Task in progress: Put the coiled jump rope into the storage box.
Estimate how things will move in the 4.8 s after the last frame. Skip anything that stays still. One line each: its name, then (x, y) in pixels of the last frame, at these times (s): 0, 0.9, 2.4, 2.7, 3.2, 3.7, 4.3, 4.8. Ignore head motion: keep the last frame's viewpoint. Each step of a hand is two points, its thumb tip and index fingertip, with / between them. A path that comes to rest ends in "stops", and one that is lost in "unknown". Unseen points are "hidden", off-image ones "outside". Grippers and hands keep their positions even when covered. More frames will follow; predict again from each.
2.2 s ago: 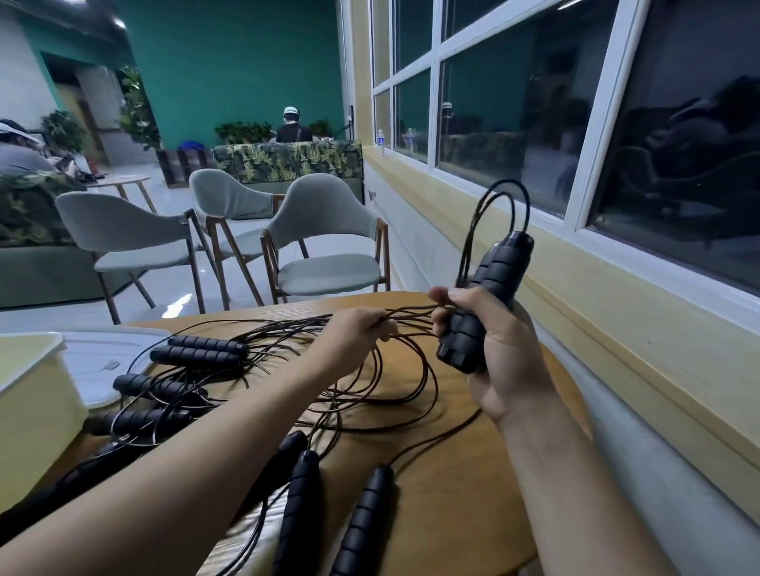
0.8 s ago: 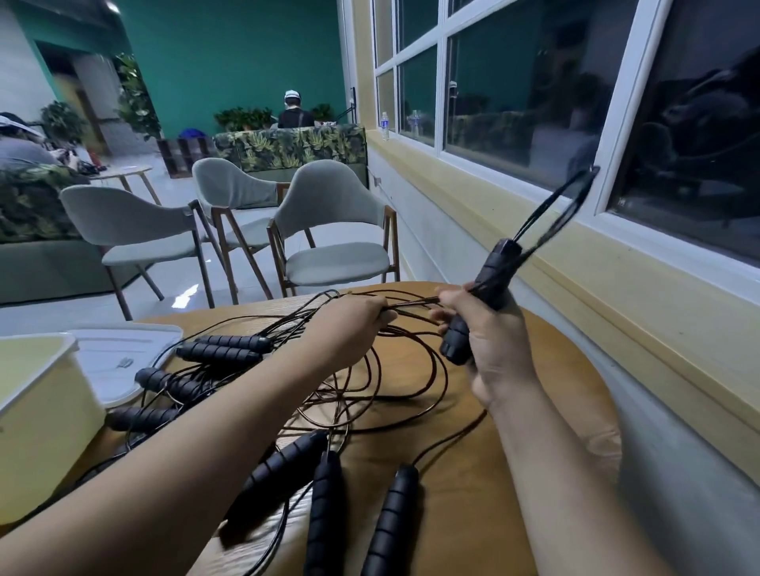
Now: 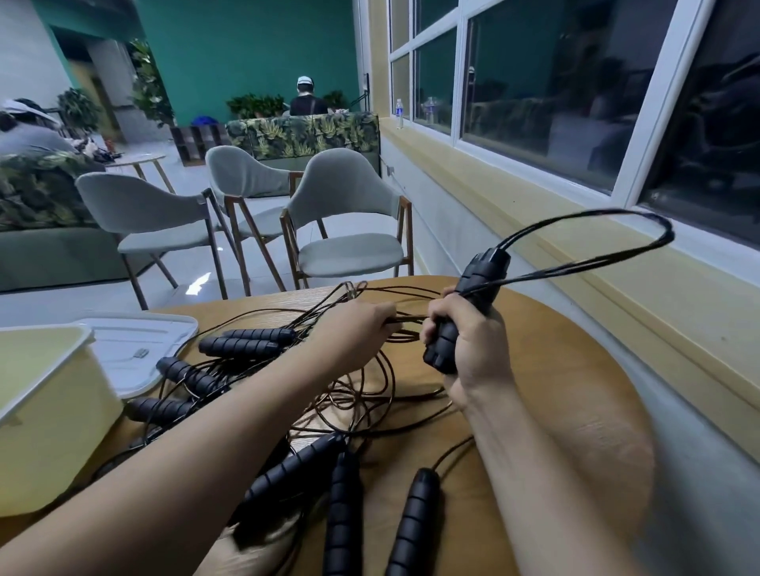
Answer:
black jump rope with foam handles: (468, 304) (462, 298) (440, 286) (447, 281) (385, 313) (444, 270) (371, 302) (358, 273)
left hand: (400, 320)/(384, 326) (372, 314)/(359, 321) (347, 307)/(333, 312) (340, 308)/(322, 313) (339, 318)/(328, 316) (315, 313)/(301, 317) (320, 309)/(322, 304) (310, 296)/(296, 307)
right hand: (432, 308)/(446, 304) (425, 294)/(436, 298) (392, 287)/(406, 278) (404, 268)/(401, 266) (348, 308)/(352, 311) (399, 262)/(412, 263) (327, 303)/(328, 296) (323, 276)/(328, 274)

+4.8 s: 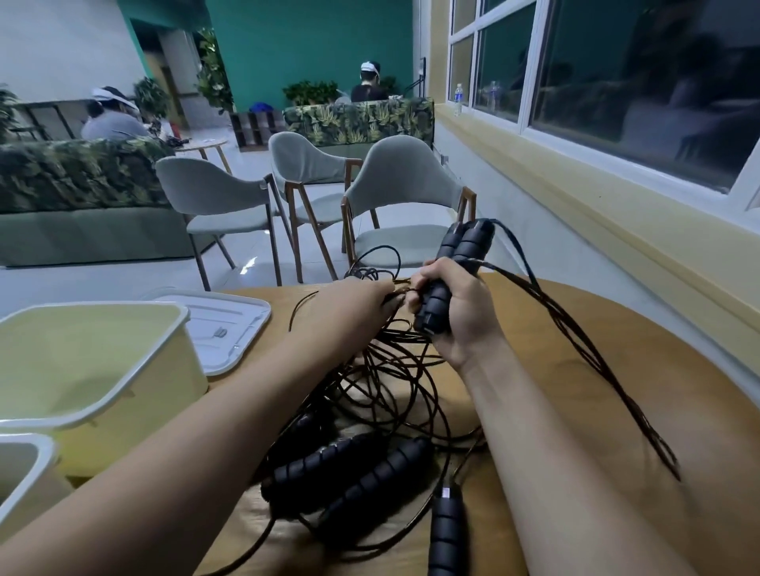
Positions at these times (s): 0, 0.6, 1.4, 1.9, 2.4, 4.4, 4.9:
black jump rope with foam handles: (454, 271) (453, 277) (514, 251) (513, 293) (502, 350) (476, 360) (556, 360)
left hand: (396, 291)/(381, 302) (381, 290)/(366, 294) (371, 285)/(346, 298) (363, 207)/(342, 216) (379, 220)/(371, 228) (461, 411)/(454, 405) (510, 429)/(481, 445)
right hand: (419, 272)/(428, 271) (416, 272)/(418, 269) (484, 234)/(489, 240) (475, 285)/(479, 286) (466, 362)/(453, 344) (473, 390)/(468, 376) (579, 344)/(526, 335)

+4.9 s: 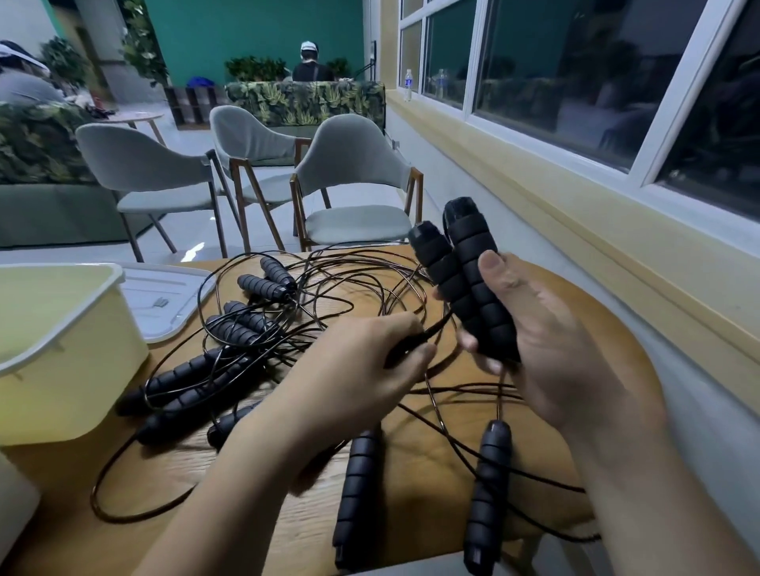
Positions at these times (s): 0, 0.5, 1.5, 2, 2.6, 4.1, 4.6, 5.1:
black jump rope with foam handles: (470, 283) (435, 382) (476, 266) (456, 290) (463, 391) (450, 333) (452, 376) (491, 232)
left hand: (434, 345)/(411, 362) (413, 314)/(401, 325) (433, 317)/(437, 335) (441, 322)/(433, 337) (429, 312)/(410, 345) (420, 319)/(413, 318) (409, 305)/(416, 330) (442, 312)/(440, 343)
right hand: (486, 263)/(449, 267) (444, 361)/(415, 375) (510, 259)/(493, 257) (463, 298)/(459, 267) (499, 368)/(450, 377) (457, 339)/(467, 320) (512, 371)/(482, 362) (534, 231)/(506, 245)

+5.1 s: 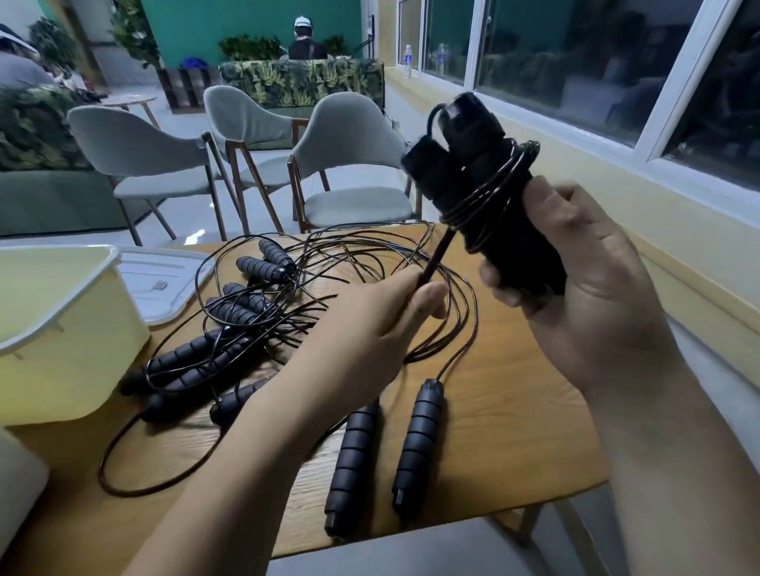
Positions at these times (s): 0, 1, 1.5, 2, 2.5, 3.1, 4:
black jump rope with foam handles: (489, 200) (439, 352) (451, 343) (445, 229) (437, 230) (451, 234) (393, 369)
left hand: (439, 284)/(438, 316) (432, 313)/(398, 303) unknown
right hand: (533, 195)/(505, 213) (454, 318)/(461, 334) (499, 293)/(478, 327) (507, 206)/(455, 239) (464, 226)/(467, 236) (454, 247)/(471, 198) (428, 325)/(411, 356)

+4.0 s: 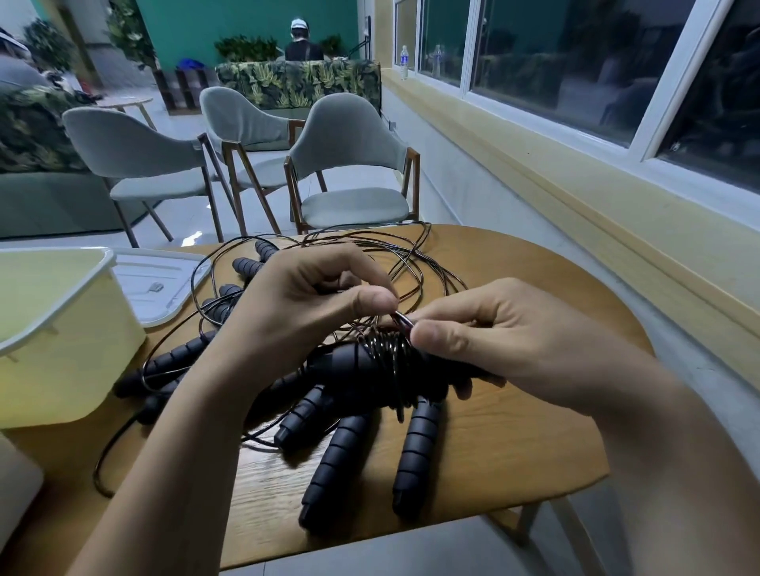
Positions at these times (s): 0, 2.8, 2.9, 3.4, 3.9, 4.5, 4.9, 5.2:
black jump rope with foam handles: (387, 368) (407, 264) (406, 259) (361, 252) (129, 318) outside outside outside
pale yellow storage box with label: (14, 487) (14, 487) (14, 487) (14, 487) (14, 487) (14, 487) (14, 487) outside
left hand: (391, 299)/(383, 300) (370, 294)/(396, 266) (376, 284)/(397, 265) (321, 259)/(345, 244) (57, 279)/(121, 285) outside outside outside
right hand: (422, 325)/(405, 355) (458, 237)/(414, 267) (455, 233)/(410, 254) (413, 237)/(370, 252) (215, 314)/(141, 322) outside outside outside

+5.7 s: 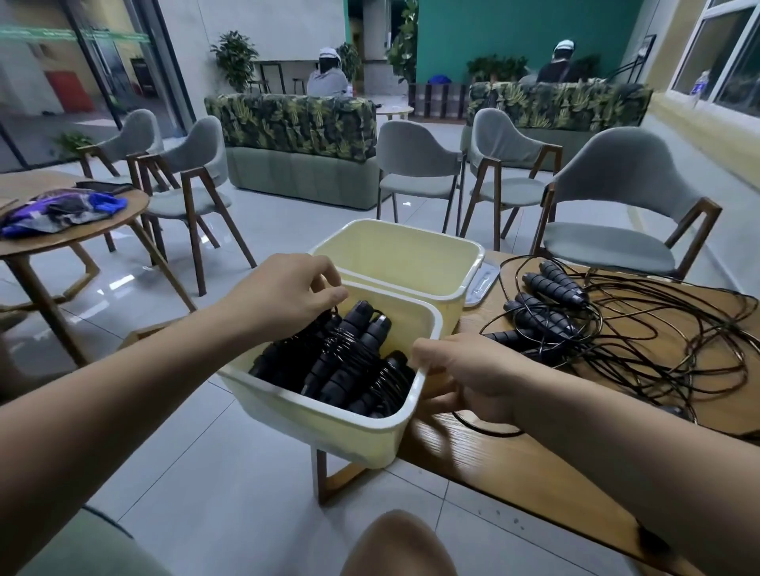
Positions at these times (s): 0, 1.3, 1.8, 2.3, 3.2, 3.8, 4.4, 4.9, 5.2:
black jump rope with foam handles: (348, 355) (629, 292) (592, 223) (456, 222) (410, 261) stops
pale yellow storage box with label: (335, 371) (601, 314) (566, 244) (437, 240) (393, 276) stops
pale yellow storage box: (401, 266) (376, 272) (354, 310) (319, 343) (330, 346) (323, 344) stops
left hand: (347, 287)/(338, 288) (409, 281)/(406, 294) (355, 313)/(352, 315) (288, 378)/(292, 376) (316, 385)/(319, 383) (359, 349)/(361, 358) (629, 397)/(636, 403) outside/(715, 453) (729, 479)/(705, 437)
right hand: (413, 370)/(411, 369) outside/(730, 352) (698, 267)/(687, 268) (513, 252)/(507, 253) (461, 277)/(462, 278) (464, 276)/(470, 291) (728, 367)/(726, 373) outside outside

